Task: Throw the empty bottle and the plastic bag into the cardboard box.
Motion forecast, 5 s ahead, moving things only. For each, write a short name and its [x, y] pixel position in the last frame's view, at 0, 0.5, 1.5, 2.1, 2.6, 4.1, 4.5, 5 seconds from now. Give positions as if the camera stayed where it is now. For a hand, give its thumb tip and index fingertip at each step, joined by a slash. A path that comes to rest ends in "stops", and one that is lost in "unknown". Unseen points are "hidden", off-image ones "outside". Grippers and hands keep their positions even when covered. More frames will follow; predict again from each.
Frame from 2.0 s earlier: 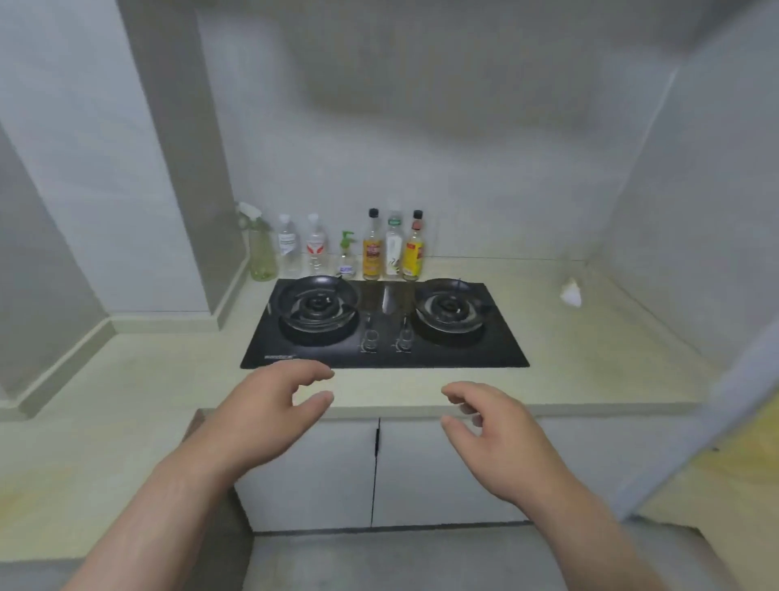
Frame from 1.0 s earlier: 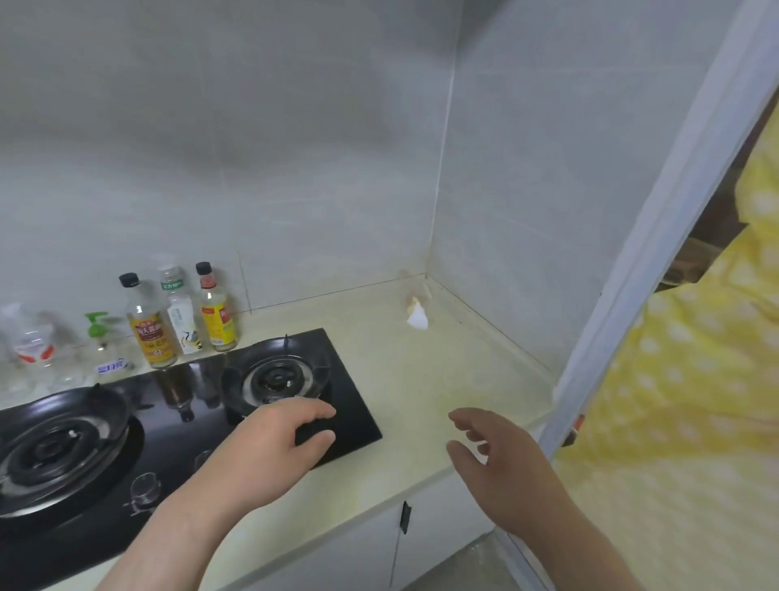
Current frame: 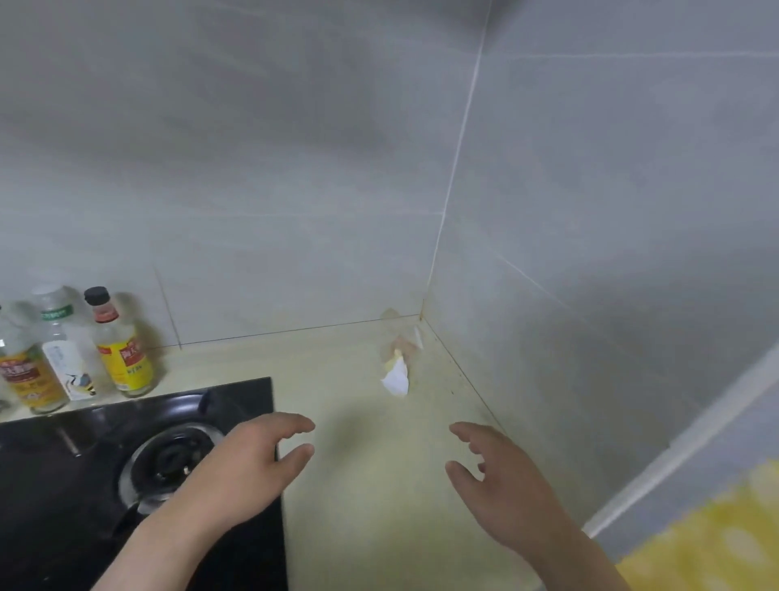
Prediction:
crumpled white tissue: [396, 375] [396, 375] [398, 377] [379, 354] [365, 344] [231, 579] hidden hidden
translucent plastic bag: [403, 344] [403, 344] [403, 344] [398, 343] [400, 344] [344, 480] outside hidden
left hand: [312, 447]/[321, 426] [347, 409]/[352, 397] [387, 374]/[388, 373] [362, 349]/[364, 350] [346, 346]/[349, 347] [176, 586]/[185, 590] outside unknown
right hand: [448, 461]/[444, 424] [432, 406]/[433, 379] [423, 359]/[422, 347] [391, 348]/[397, 345] [401, 343]/[405, 348] [392, 456]/[368, 454] outside unknown

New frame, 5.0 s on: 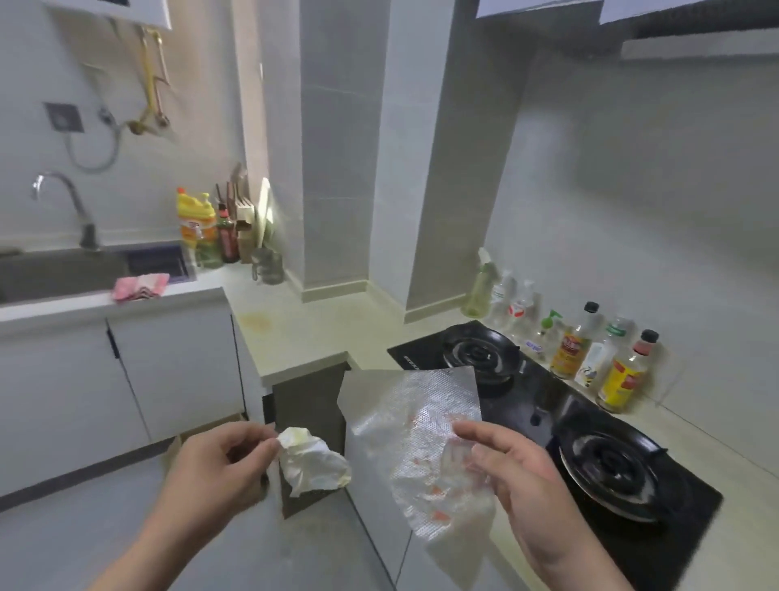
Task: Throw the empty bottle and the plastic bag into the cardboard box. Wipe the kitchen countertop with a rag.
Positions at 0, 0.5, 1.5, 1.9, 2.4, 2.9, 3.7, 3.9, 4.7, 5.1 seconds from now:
crumpled white tissue: [312, 463] [102, 421] [81, 375] [129, 390] [182, 444] [211, 460] [200, 458] stops
translucent plastic bag: [422, 453] [212, 383] [137, 343] [169, 374] [203, 430] [222, 450] [221, 437] stops
left hand: [279, 446]/[286, 454] [45, 404]/[46, 405] [48, 350]/[51, 345] [105, 367]/[107, 365] [162, 428]/[164, 428] [193, 451]/[197, 454] [167, 384]/[170, 379] [150, 352]/[154, 347] [116, 260]/[119, 257] [95, 257]/[99, 250]
right hand: [464, 454]/[450, 428] [231, 372]/[231, 359] [155, 338]/[146, 330] [182, 366]/[182, 363] [207, 430]/[215, 427] [226, 456]/[229, 448] [192, 379]/[193, 373] [180, 345]/[181, 342] [158, 256]/[156, 251] [158, 254]/[155, 250]

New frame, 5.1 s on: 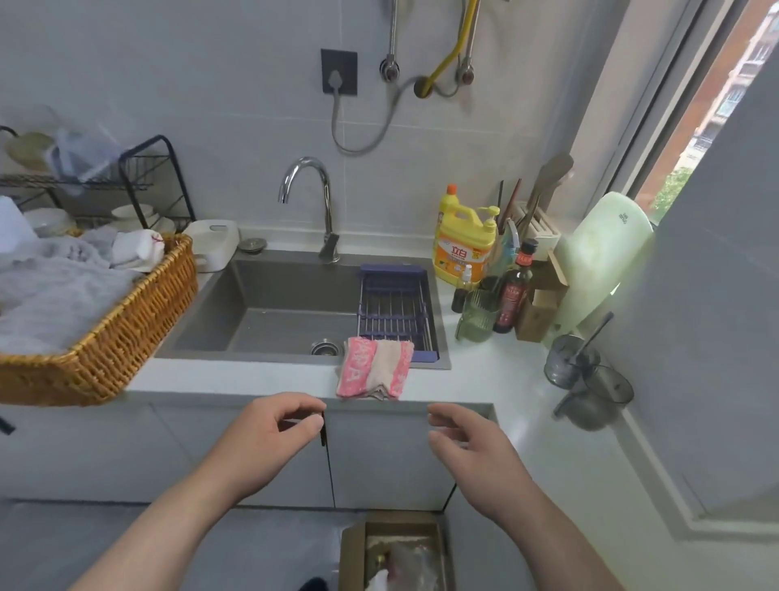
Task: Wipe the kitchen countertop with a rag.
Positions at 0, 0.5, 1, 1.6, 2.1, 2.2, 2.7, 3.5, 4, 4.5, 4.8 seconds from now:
pink and white striped rag: [375, 368] [375, 368] [373, 368] [369, 358] [381, 352] [386, 367] outside hidden hidden hidden hidden
left hand: [317, 422]/[327, 415] [346, 347]/[348, 334] [365, 351]/[360, 344] [354, 350]/[350, 345] [359, 340]/[377, 331] [365, 355]/[383, 344] [414, 551]/[436, 560] unknown
right hand: [431, 432]/[424, 407] [396, 351]/[401, 343] [395, 347]/[411, 354] [384, 339]/[382, 339] [413, 370]/[418, 361] [424, 396]/[419, 392] outside unknown

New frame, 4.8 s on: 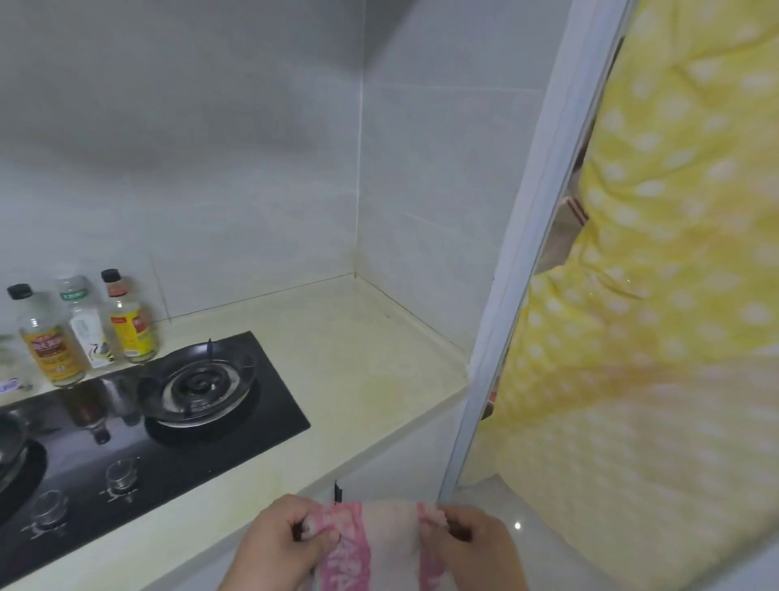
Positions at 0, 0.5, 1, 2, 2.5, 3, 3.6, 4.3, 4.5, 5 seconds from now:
pink and white striped rag: [376, 547] [428, 429] [432, 378] [437, 388] [419, 368] [411, 365] [391, 350] [410, 368] [422, 381] [435, 383]
left hand: [337, 546]/[312, 548] [400, 436]/[391, 437] [418, 376]/[405, 382] [402, 385]/[397, 389] [389, 372]/[375, 362] [416, 365]/[389, 366] [392, 346]/[372, 322] [412, 371]/[388, 346] [426, 386]/[400, 375] [439, 405]/[416, 408]
right hand: [420, 534]/[418, 528] [452, 412]/[451, 420] [452, 360]/[451, 366] [420, 389]/[429, 381] [395, 358]/[399, 344] [414, 348]/[403, 339] [392, 336]/[385, 326] [408, 365]/[407, 345] [419, 375]/[421, 356] [438, 368]/[428, 365]

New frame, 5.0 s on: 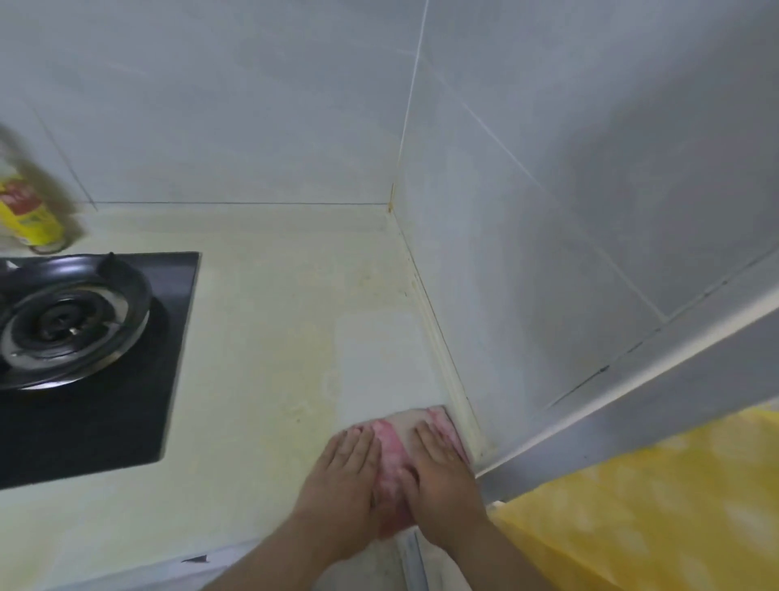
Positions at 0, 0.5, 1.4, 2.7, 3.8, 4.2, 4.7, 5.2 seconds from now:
pink and white striped rag: [402, 467] [402, 454] [377, 359] [354, 266] [354, 263] [291, 265] [330, 262] [351, 260]
left hand: [386, 517]/[361, 482] [397, 483]/[381, 409] [367, 361]/[358, 307] [347, 263]/[340, 225] [302, 140]/[283, 89] stops
right hand: [404, 463]/[413, 418] [389, 447]/[412, 416] [365, 323]/[389, 298] [343, 238]/[365, 224] [332, 238]/[355, 233] [261, 243]/[295, 235] [304, 242]/[332, 227] [325, 239]/[358, 225]

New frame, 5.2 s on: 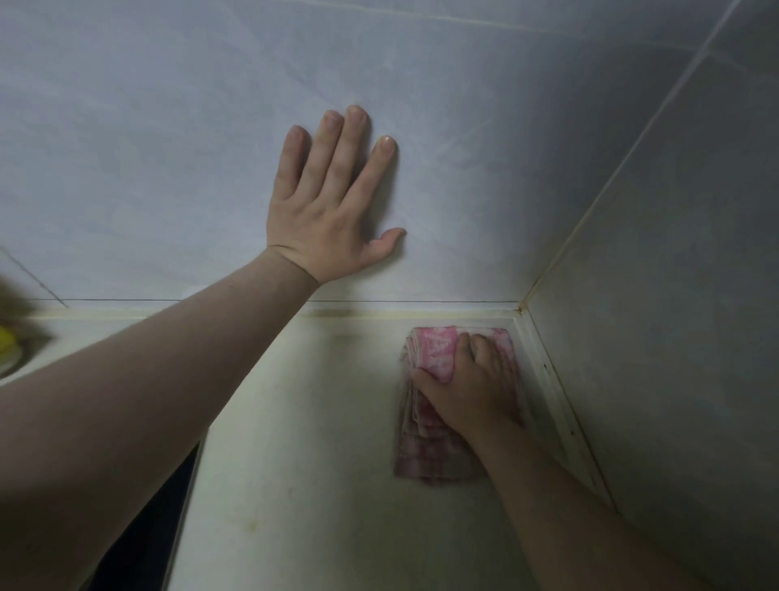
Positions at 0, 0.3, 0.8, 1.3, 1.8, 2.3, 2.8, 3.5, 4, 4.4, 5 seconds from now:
pink and white striped rag: [456, 402] [376, 418] [439, 447] [461, 475] [418, 512] [386, 535] [384, 536] outside outside outside outside
left hand: [396, 211]/[371, 126] [396, 211]/[370, 124] [394, 212]/[369, 125] [390, 217]/[371, 129] [183, 511]/[185, 434] outside outside outside outside outside outside
right hand: [416, 367]/[465, 330] [329, 389]/[387, 342] [401, 419]/[452, 358] [418, 445]/[467, 381] [369, 485]/[421, 405] [327, 505]/[387, 424] [329, 506]/[385, 425] outside/[377, 550] outside/[373, 553] outside outside

